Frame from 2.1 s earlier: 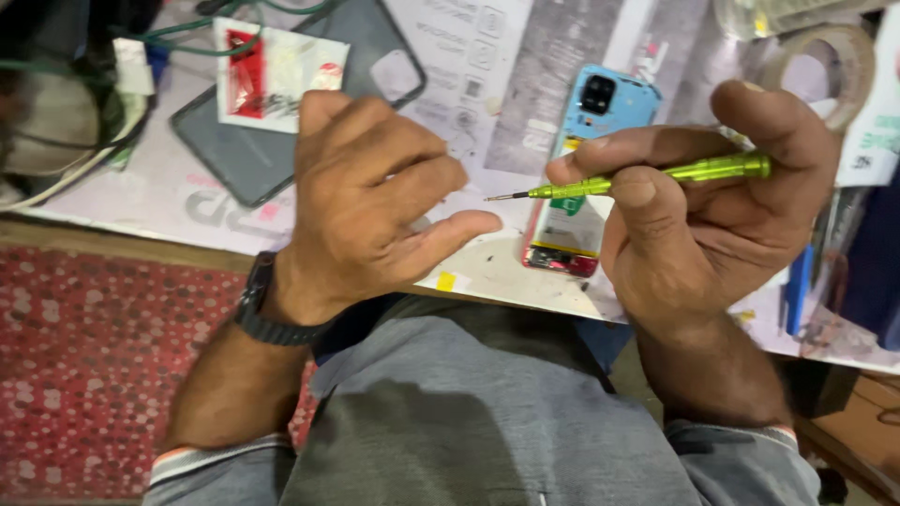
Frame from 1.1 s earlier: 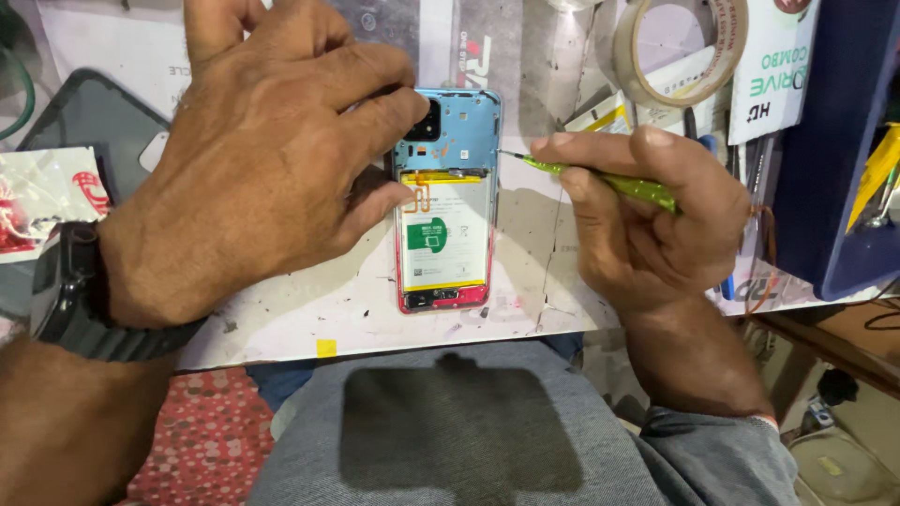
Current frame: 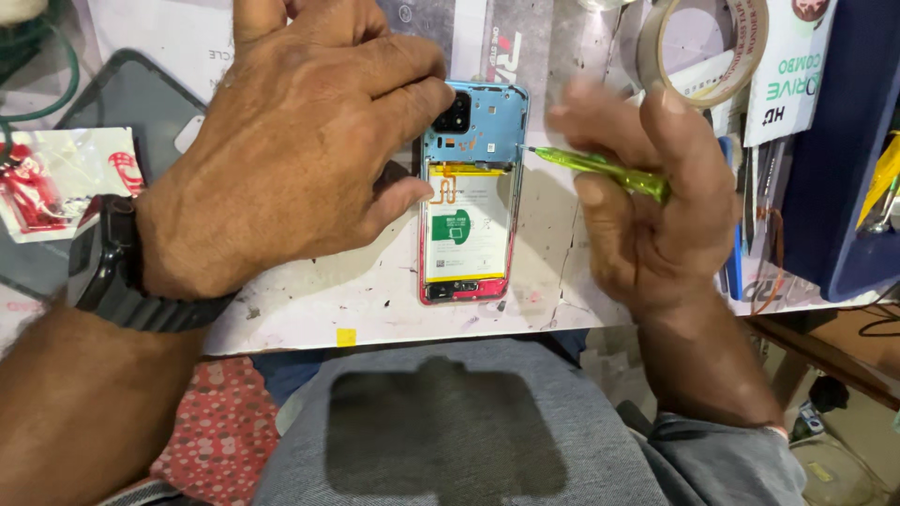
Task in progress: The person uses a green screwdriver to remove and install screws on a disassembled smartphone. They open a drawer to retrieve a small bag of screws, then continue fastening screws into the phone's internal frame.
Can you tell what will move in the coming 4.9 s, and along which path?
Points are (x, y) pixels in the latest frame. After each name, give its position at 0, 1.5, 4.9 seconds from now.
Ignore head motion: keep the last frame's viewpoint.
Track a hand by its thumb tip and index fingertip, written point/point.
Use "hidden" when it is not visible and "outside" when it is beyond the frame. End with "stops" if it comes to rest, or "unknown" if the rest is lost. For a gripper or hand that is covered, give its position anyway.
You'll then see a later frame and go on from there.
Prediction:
green precision screwdriver: (598, 166) (593, 164) (352, 257)
right hand: (583, 168)/(653, 107) (562, 167)/(627, 108) (365, 252)/(353, 191)

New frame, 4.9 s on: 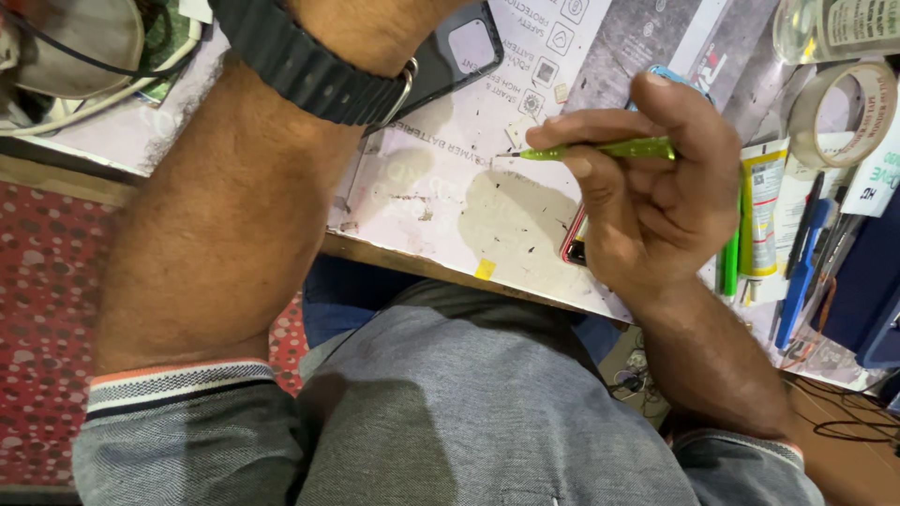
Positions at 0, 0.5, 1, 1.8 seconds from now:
green precision screwdriver: (591, 150) (857, 156) (850, 140) (856, 146)
right hand: (582, 158)/(659, 81) (855, 160)/outside (845, 148)/outside (833, 151)/outside

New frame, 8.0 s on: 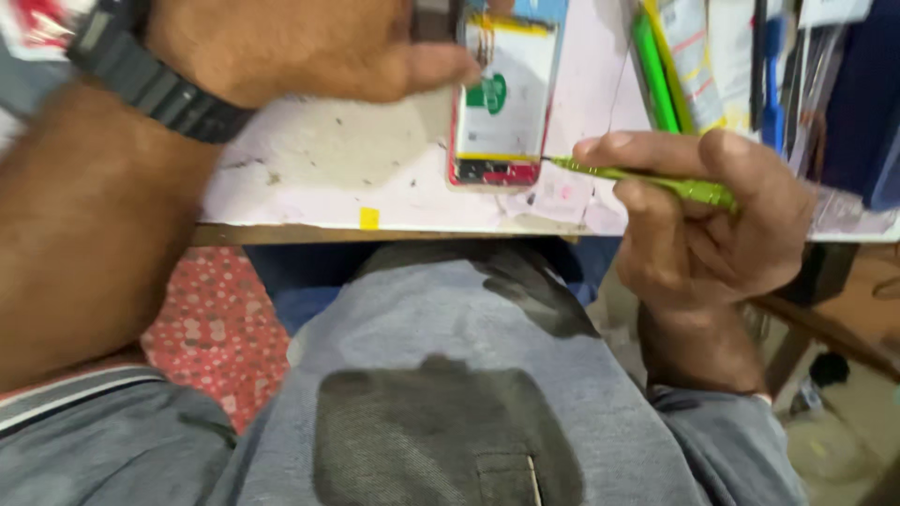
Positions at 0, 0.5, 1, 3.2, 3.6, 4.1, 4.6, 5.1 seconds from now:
green precision screwdriver: (644, 180) (618, 50) (484, 77) (457, 62) outside outside outside outside
left hand: (457, 79)/(426, 34) (438, 28)/(431, 4) outside outside (367, 32)/outside (408, 6)/outside outside outside
right hand: (645, 167)/(731, 129) (584, 21)/outside (499, 68)/outside (468, 48)/outside outside outside outside outside

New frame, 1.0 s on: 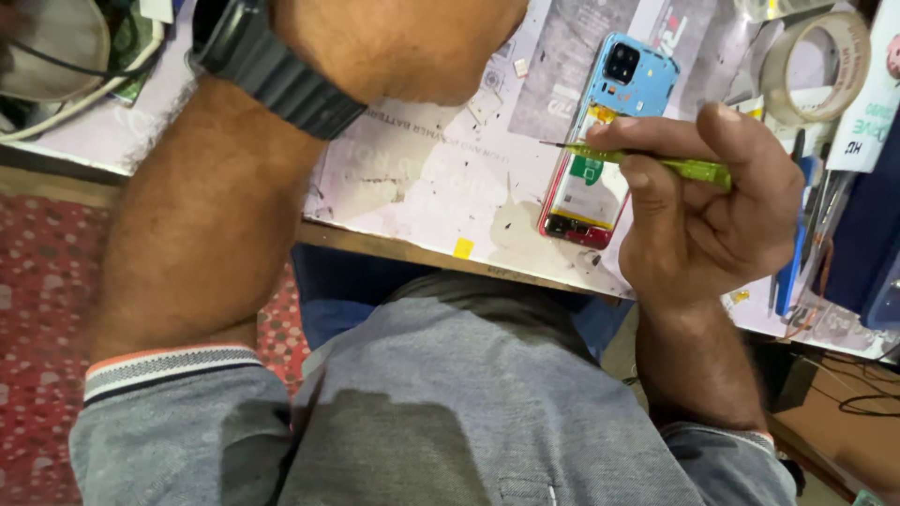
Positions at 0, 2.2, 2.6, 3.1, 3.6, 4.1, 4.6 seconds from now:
green precision screwdriver: (641, 160) (603, 140) (735, 98) (762, 70) (762, 71) (754, 80) (763, 90)
left hand: (505, 25)/(493, 16) (504, 65)/(512, 38) (550, 104)/(572, 70) (594, 95)/(607, 71) (589, 80)/(589, 56) (585, 73)/(589, 45) (587, 98)/(586, 52)
right hand: (644, 155)/(725, 108) (616, 132)/(683, 77) (793, 76)/(850, 25) (838, 44)/outside (827, 52)/outside (796, 76)/outside (797, 97)/outside

